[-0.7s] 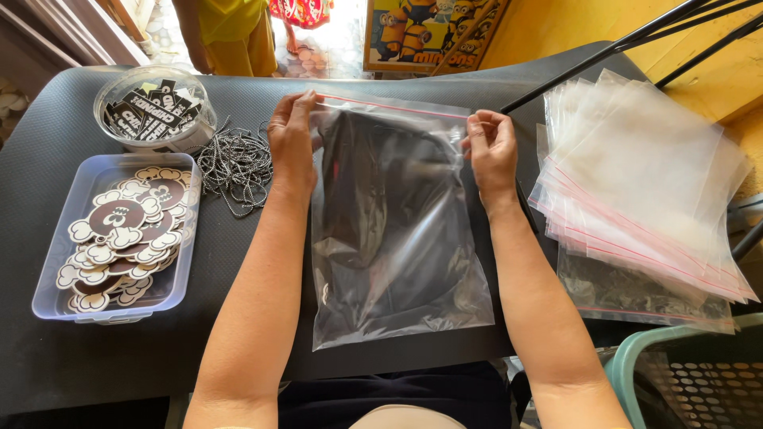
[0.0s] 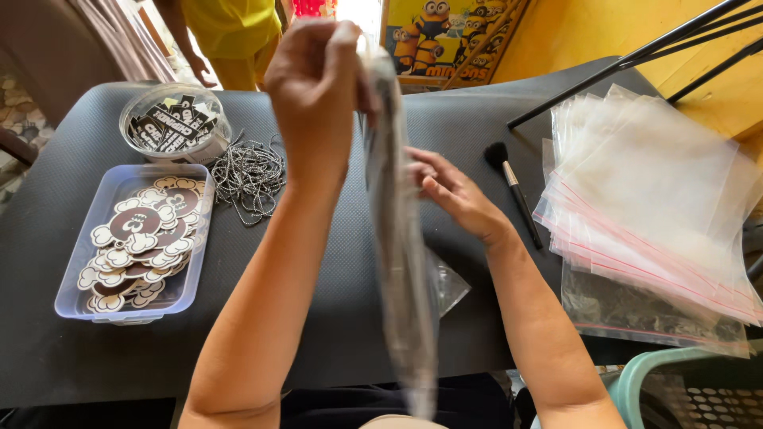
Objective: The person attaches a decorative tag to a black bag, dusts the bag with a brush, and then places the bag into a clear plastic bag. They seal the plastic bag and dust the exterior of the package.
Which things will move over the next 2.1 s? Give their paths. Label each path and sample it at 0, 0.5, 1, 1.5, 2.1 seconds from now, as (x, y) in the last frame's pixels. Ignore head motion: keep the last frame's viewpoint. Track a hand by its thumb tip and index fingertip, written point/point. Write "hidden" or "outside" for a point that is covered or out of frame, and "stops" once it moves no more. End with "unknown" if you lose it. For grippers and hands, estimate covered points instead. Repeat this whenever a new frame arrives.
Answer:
clear zip bag with black item inside: (399, 226) (435, 204) (425, 195) (400, 214) (404, 238)
left hand: (349, 28)/(352, 48) (493, 87)/(487, 80) (337, 110)/(351, 129) (334, 121)/(340, 121) (336, 114)/(349, 124)
right hand: (427, 182)/(405, 151) (434, 182)/(431, 139) (458, 176)/(463, 131) (504, 128)/(463, 131) (463, 145)/(459, 147)

